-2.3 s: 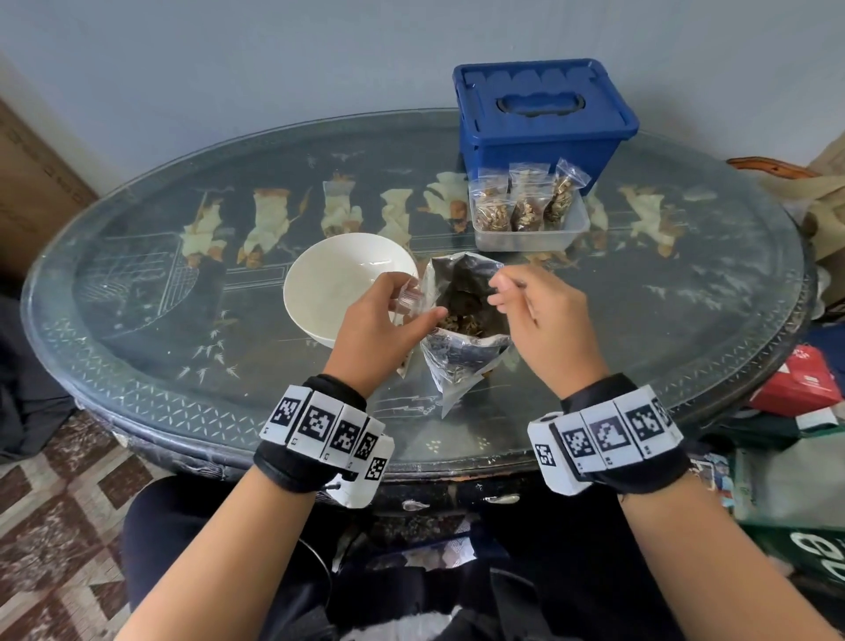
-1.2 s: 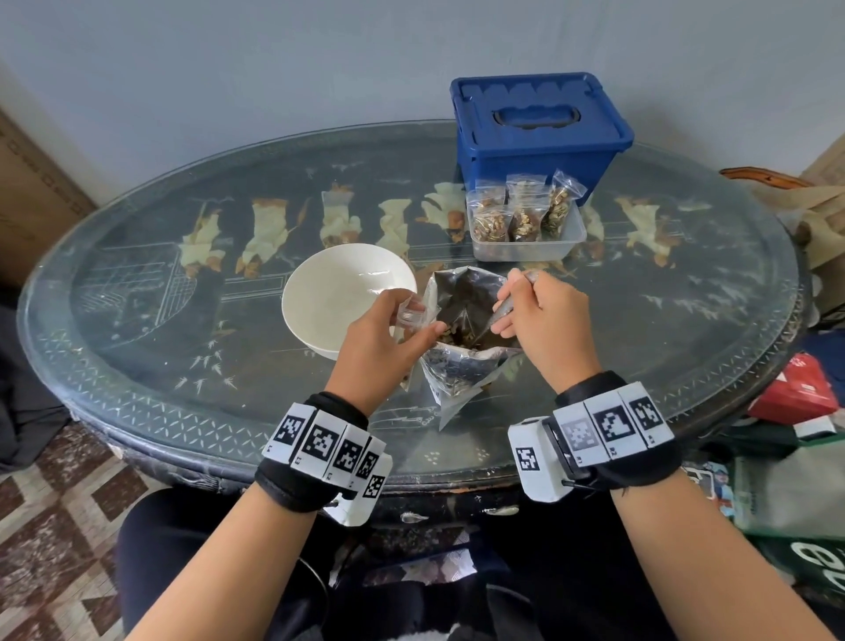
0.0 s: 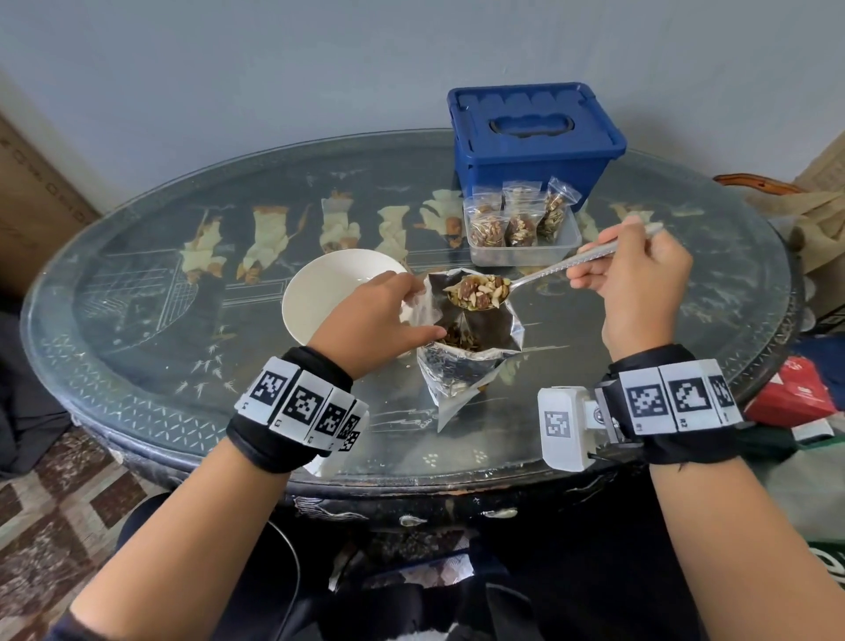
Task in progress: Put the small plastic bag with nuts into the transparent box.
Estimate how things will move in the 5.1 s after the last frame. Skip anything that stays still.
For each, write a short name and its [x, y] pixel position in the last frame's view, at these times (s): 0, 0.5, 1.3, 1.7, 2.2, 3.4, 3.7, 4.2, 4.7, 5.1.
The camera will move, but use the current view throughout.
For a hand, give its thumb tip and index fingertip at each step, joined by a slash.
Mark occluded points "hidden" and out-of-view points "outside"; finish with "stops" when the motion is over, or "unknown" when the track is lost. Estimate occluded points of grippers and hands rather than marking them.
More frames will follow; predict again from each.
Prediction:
metal spoon: [548, 271] [539, 270] [492, 264] [456, 267] [472, 251] [481, 307] [483, 316] [509, 305] [542, 275] [549, 249]
small clear zip bag: [417, 308] [435, 305] [437, 304] [418, 310] [405, 318] [407, 321] [407, 325] [401, 322] [408, 309] [433, 297]
left hand: [443, 325]/[423, 285] [464, 323]/[444, 280] [464, 319]/[442, 278] [445, 324]/[419, 288] [438, 320]/[412, 292] [434, 320]/[413, 297] [433, 322]/[414, 299] [434, 319]/[411, 294] [437, 317]/[415, 284] [460, 309]/[440, 270]
right hand: [633, 218]/[600, 240] [614, 214]/[580, 238] [533, 205]/[511, 235] [487, 201]/[469, 221] [520, 187]/[496, 202] [488, 283]/[479, 302] [492, 276]/[486, 302] [566, 246]/[542, 272] [621, 217]/[591, 242] [641, 183]/[605, 209]

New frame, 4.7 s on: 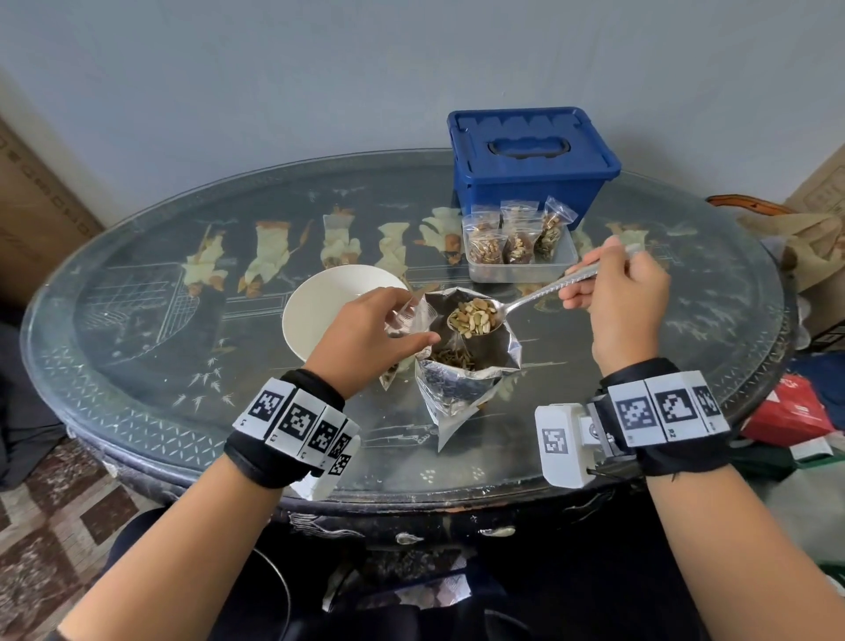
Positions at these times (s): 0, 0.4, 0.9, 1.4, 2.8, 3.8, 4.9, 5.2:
metal spoon: [539, 293] [546, 269] [528, 276] [488, 265] hidden [540, 293] [502, 239] [516, 288]
small clear zip bag: [407, 325] [431, 313] [445, 312] [434, 311] [410, 335] [407, 321] [408, 321] [401, 333]
left hand: [435, 333]/[414, 300] [458, 326]/[438, 287] [470, 332]/[450, 284] [461, 329]/[436, 287] [438, 337]/[415, 310] [434, 328]/[411, 294] [436, 325]/[415, 296] [431, 335]/[412, 308]
right hand: [615, 238]/[586, 261] [634, 206]/[599, 231] [600, 214]/[569, 241] [530, 193]/[511, 224] [482, 300]/[479, 321] [621, 237]/[595, 257] [576, 167]/[549, 193] [577, 228]/[552, 251]

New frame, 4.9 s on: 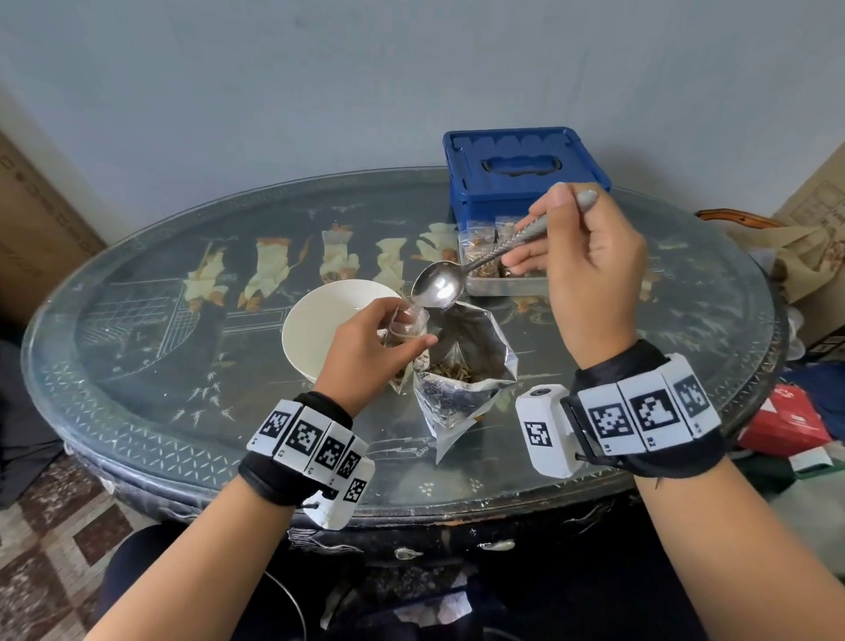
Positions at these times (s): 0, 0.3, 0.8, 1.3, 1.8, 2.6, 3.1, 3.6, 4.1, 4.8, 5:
metal spoon: [494, 254] [509, 301] [503, 318] [498, 331] [539, 295] [463, 286] [512, 263] [484, 334] stops
small clear zip bag: [405, 333] [399, 346] [403, 348] [402, 347] [410, 331] [414, 330] [400, 338] [395, 337] [397, 288] [461, 225] [500, 190]
left hand: [434, 337]/[412, 309] [428, 347]/[409, 321] [432, 353]/[412, 325] [431, 351]/[409, 324] [434, 340]/[415, 311] [440, 342]/[417, 305] [429, 338]/[405, 309] [423, 339]/[402, 316] [426, 266]/[401, 248] [437, 173]/[451, 181] [488, 136]/[498, 149]
right hand: [563, 186]/[538, 210] [567, 242]/[544, 265] [479, 320]/[473, 337] [551, 282]/[530, 305] [620, 249]/[592, 266] [501, 222]/[480, 249] [588, 206]/[558, 226] [489, 297]/[492, 305] [490, 282]/[489, 258] [484, 210]/[475, 183] [534, 154]/[527, 152]

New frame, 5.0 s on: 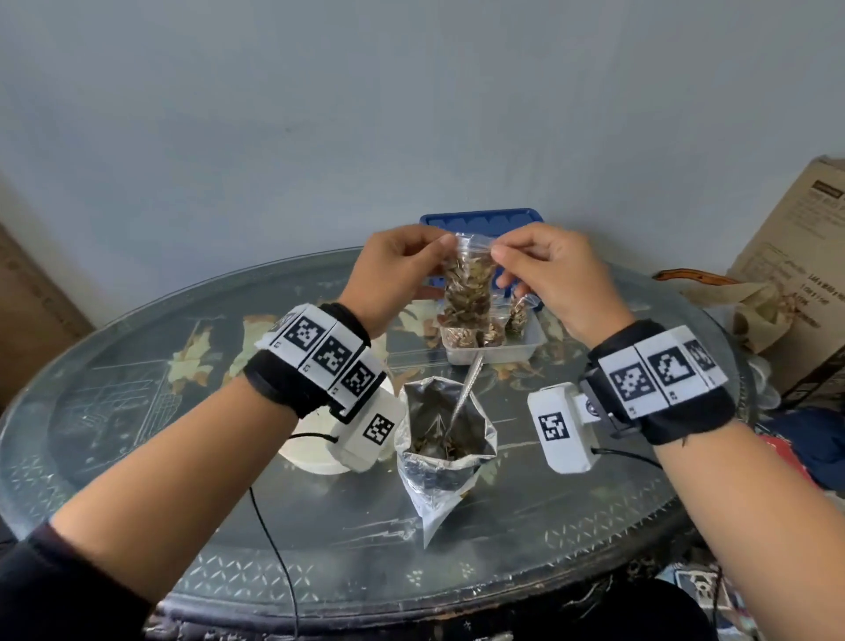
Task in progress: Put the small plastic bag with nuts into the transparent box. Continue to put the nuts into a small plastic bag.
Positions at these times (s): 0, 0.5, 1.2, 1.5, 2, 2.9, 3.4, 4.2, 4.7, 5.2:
small clear zip bag: [467, 280] [525, 279] [519, 315] stops
small clear zip bag: hidden hidden hidden hidden hidden hidden [347, 397] [404, 375] [385, 388] [386, 438]
left hand: [452, 238]/[462, 248] [513, 249]/[511, 254] [512, 290]/[515, 294] [506, 282]/[505, 279] [390, 330]/[382, 337] [346, 426]/[333, 408] [335, 385]/[332, 400] [393, 371]/[377, 382] [413, 408]/[369, 353] [411, 450]/[399, 400]
right hand: [494, 250]/[487, 248] [544, 261]/[538, 263] [533, 312]/[532, 306] [542, 303]/[546, 291] [520, 361]/[516, 352] [492, 428]/[504, 394] [494, 426]/[505, 399] [422, 347]/[415, 338] [406, 397]/[406, 397] [413, 429]/[395, 423]

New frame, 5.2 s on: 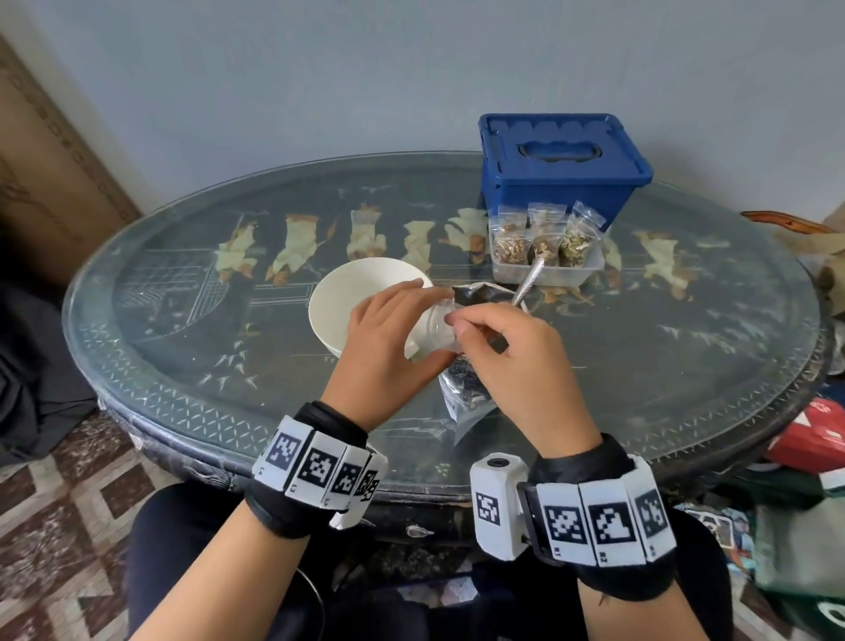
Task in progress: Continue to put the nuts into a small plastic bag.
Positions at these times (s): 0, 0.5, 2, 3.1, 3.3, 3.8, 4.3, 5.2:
metal spoon: [523, 287] [523, 287] hidden [547, 302] [564, 295] [573, 284] [552, 292] [468, 245]
small clear zip bag: [433, 329] [425, 333] [440, 334] [430, 320] [436, 314] [456, 311] [474, 312] [432, 303]
left hand: [459, 344]/[450, 293] [448, 350]/[428, 308] [470, 352]/[448, 326] [463, 340]/[435, 309] [463, 333]/[442, 297] [480, 328]/[459, 290] [496, 335]/[479, 286] [474, 317]/[437, 281]
right hand: [462, 323]/[443, 316] [454, 317]/[449, 308] [517, 290]/[508, 307] [619, 263]/[602, 269] [642, 256]/[623, 262] [659, 243]/[639, 250] [626, 251]/[606, 260] [500, 176]/[482, 192]

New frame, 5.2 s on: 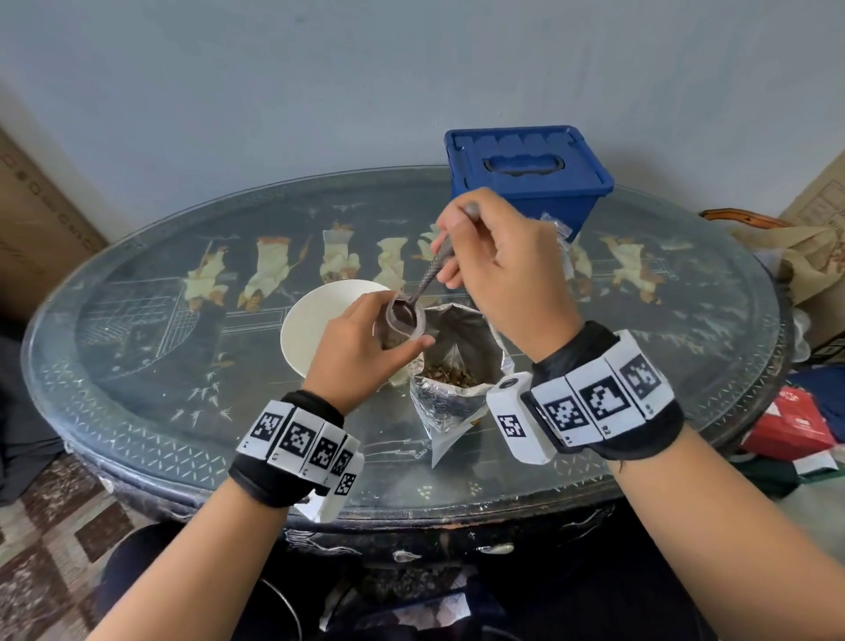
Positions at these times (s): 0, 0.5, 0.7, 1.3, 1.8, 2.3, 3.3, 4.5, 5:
metal spoon: [429, 275] [503, 276] [482, 324] hidden hidden hidden [523, 300] [444, 288] [500, 272]
small clear zip bag: [401, 329] [386, 344] [390, 349] [395, 354] [394, 355] [393, 347] [402, 323] [410, 327] [394, 340]
left hand: [443, 342]/[406, 305] [417, 352]/[392, 326] [426, 359]/[401, 333] [429, 360]/[406, 331] [427, 360]/[403, 332] [422, 347]/[397, 319] [426, 335]/[410, 296] [439, 340]/[416, 307] [421, 349]/[394, 328]
right hand: [456, 207]/[440, 222] [571, 214]/[547, 232] [517, 280]/[501, 292] [476, 329]/[464, 340] [483, 305]/[477, 322] [489, 295]/[479, 313] [604, 264]/[585, 267] [472, 231]/[450, 246] [569, 210]/[542, 227]

